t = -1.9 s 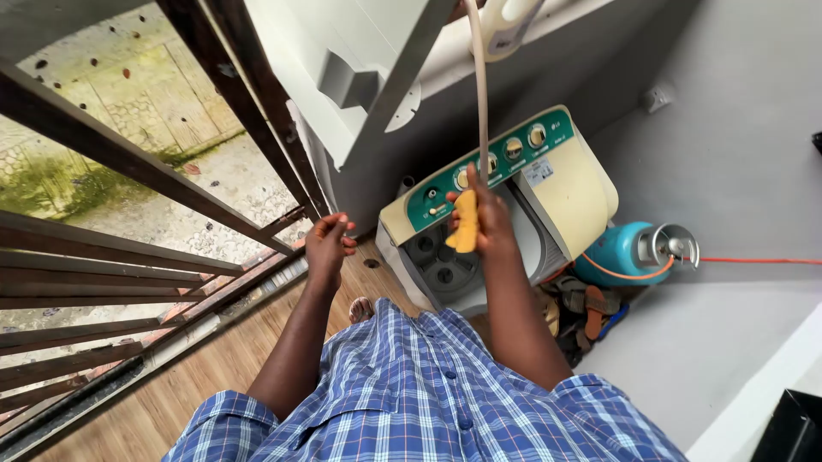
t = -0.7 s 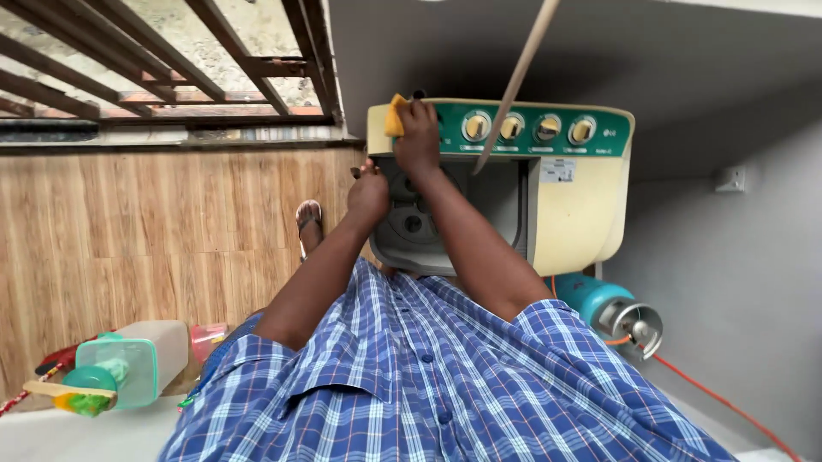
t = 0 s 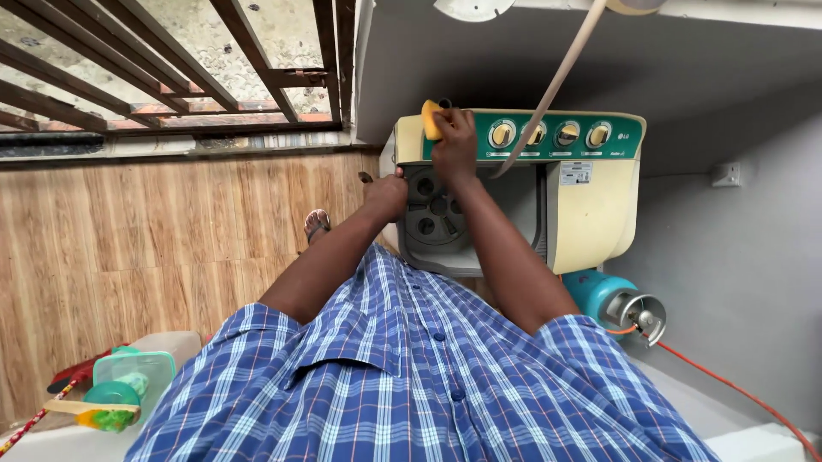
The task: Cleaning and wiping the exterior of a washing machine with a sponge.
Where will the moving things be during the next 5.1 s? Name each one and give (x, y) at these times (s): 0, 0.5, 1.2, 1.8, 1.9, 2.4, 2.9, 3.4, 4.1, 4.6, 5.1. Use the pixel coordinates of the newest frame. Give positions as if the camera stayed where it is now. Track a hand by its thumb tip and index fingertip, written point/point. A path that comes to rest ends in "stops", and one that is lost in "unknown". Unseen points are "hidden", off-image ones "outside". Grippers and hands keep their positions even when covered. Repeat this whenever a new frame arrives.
yellow sponge: (432, 119) (406, 171) (395, 161) (399, 146) (395, 153) (382, 114) (391, 155) (398, 149) (461, 101) (393, 119) (421, 136)
left hand: (393, 203)/(399, 193) (391, 208)/(400, 189) (392, 212)/(388, 194) (396, 218)/(389, 199) (394, 214)/(387, 201) (374, 170)/(372, 162) (360, 174)/(356, 167) (385, 159)/(388, 143) (421, 182)/(415, 138) (382, 147)/(388, 146) (394, 144)/(401, 133)
right hand: (444, 138)/(433, 112) (420, 183)/(408, 167) (407, 178)/(391, 161) (405, 149)/(395, 123) (398, 177)/(389, 167) (389, 138)/(375, 120) (394, 191)/(396, 188) (405, 175)/(395, 156) (463, 109)/(466, 103) (389, 141)/(390, 136) (424, 159)/(415, 149)

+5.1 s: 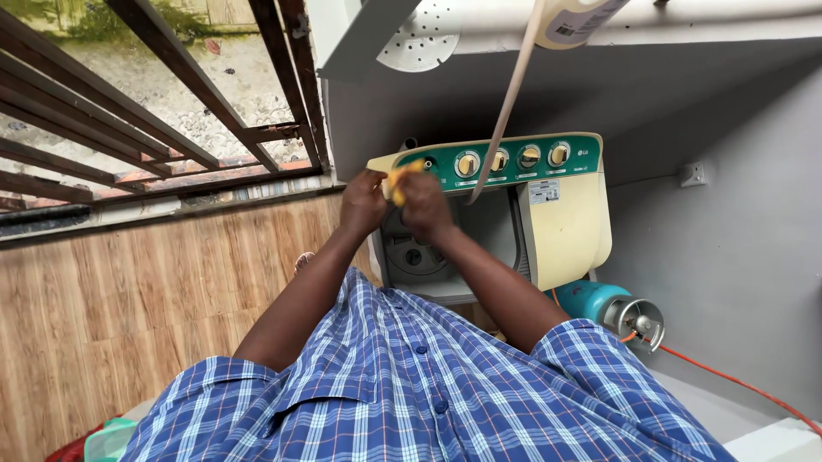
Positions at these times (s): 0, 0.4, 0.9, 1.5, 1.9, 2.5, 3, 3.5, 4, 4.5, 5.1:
yellow sponge: (403, 177) (446, 164) (437, 161) (428, 170) (424, 175) (433, 169) (432, 175) (426, 185) (427, 190) (415, 210) (415, 187)
left hand: (379, 186)/(384, 176) (401, 186)/(411, 156) (398, 182)/(404, 161) (399, 176)/(403, 160) (399, 176)/(403, 155) (396, 180)/(406, 157) (398, 180)/(404, 158) (397, 179)/(403, 163) (395, 180)/(405, 164) (398, 178)/(406, 162) (401, 179)/(407, 160)
right hand: (409, 197)/(399, 189) (437, 189)/(431, 174) (442, 177)/(436, 159) (431, 183)/(435, 165) (422, 197)/(429, 166) (443, 183)/(431, 163) (431, 184)/(435, 169) (424, 203)/(428, 178) (435, 204)/(423, 185) (420, 218)/(416, 204) (421, 199)/(421, 188)

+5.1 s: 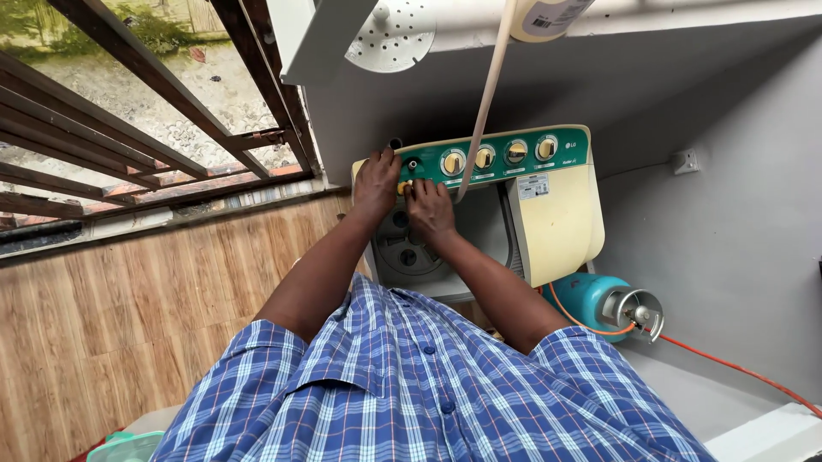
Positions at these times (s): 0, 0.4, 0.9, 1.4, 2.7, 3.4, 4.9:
yellow sponge: (405, 187) (417, 183) (423, 204) (412, 185) (408, 189) (398, 187) (401, 197)
right hand: (411, 199)/(411, 188) (428, 193)/(422, 181) (421, 212)/(425, 205) (408, 196)/(410, 186) (410, 195)/(409, 181) (404, 206)/(396, 180) (409, 215)/(394, 189)

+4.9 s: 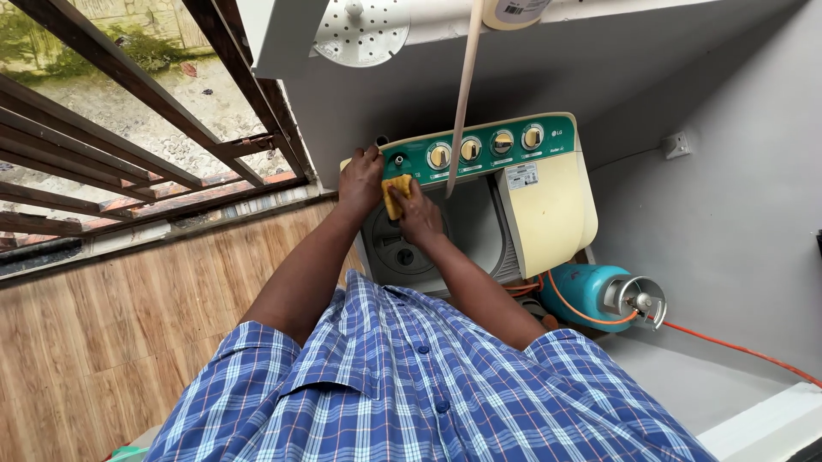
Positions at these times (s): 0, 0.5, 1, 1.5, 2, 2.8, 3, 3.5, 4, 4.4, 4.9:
yellow sponge: (394, 194) (418, 191) (416, 174) (417, 174) (420, 191) (402, 205) (418, 210) (401, 208) (402, 164) (403, 154) (418, 186)
left hand: (376, 178)/(379, 164) (371, 176)/(378, 160) (372, 176)/(376, 162) (370, 176)/(377, 161) (371, 177)/(378, 163) (372, 178)/(378, 165) (375, 176)/(383, 157) (381, 180)/(385, 155) (384, 160)/(383, 163) (379, 164)/(381, 160) (376, 164)/(380, 156)
right hand: (403, 211)/(386, 186) (417, 196)/(417, 185) (399, 178)/(418, 170) (404, 177)/(418, 169) (414, 201)/(421, 191) (398, 210)/(404, 200) (400, 216)/(409, 205) (403, 210)/(404, 195) (394, 182)/(393, 156) (401, 185)/(398, 162) (416, 213)/(415, 178)

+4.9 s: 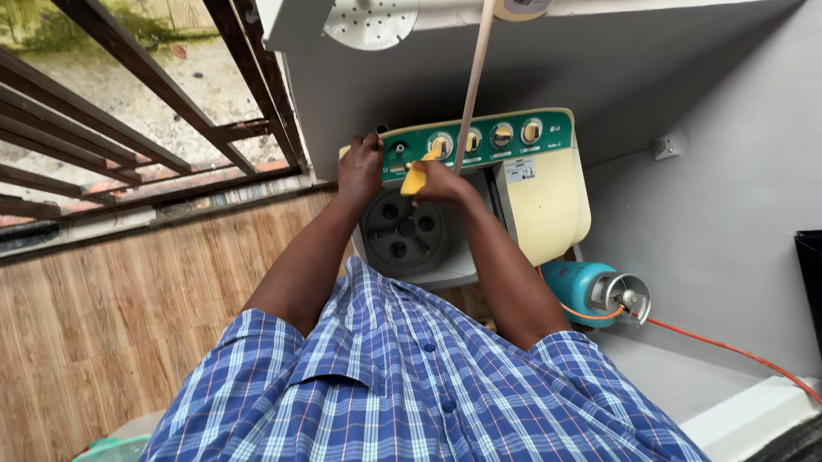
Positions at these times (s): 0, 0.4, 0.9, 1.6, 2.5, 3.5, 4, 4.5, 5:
yellow sponge: (416, 177) (424, 182) (416, 156) (399, 152) (409, 160) (409, 142) (398, 151) (393, 150) (393, 158)
left hand: (375, 153)/(379, 145) (370, 159)/(378, 144) (375, 156)/(380, 145) (371, 162)/(379, 143) (375, 158)/(378, 147) (373, 161)/(379, 150) (374, 159)/(378, 151) (372, 174)/(379, 158) (378, 175)/(384, 147)
right hand: (414, 204)/(413, 168) (419, 188)/(427, 178) (418, 165)/(418, 146) (405, 169)/(407, 154) (419, 169)/(407, 152) (409, 155)/(414, 154) (408, 161)/(405, 151) (412, 146)/(401, 141) (398, 166)/(392, 162)

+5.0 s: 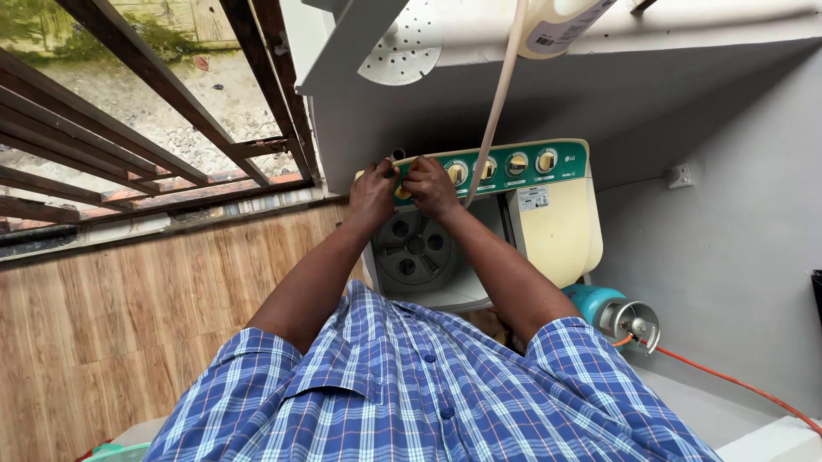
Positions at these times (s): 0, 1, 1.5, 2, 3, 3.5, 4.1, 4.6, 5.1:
yellow sponge: (407, 182) (433, 186) (412, 225) (435, 230) (427, 193) (446, 191) (430, 204) (479, 187) (417, 202)
left hand: (392, 197)/(399, 171) (394, 180)/(391, 174) (396, 172)/(388, 180) (391, 179)/(389, 176) stops
right hand: (412, 190)/(406, 186) (436, 183)/(434, 175) (416, 219)/(411, 214) (430, 242)/(434, 221) (433, 204)/(425, 183) (445, 201)/(448, 190) (431, 200)/(438, 201) (474, 191)/(483, 182) (425, 213)/(420, 196)

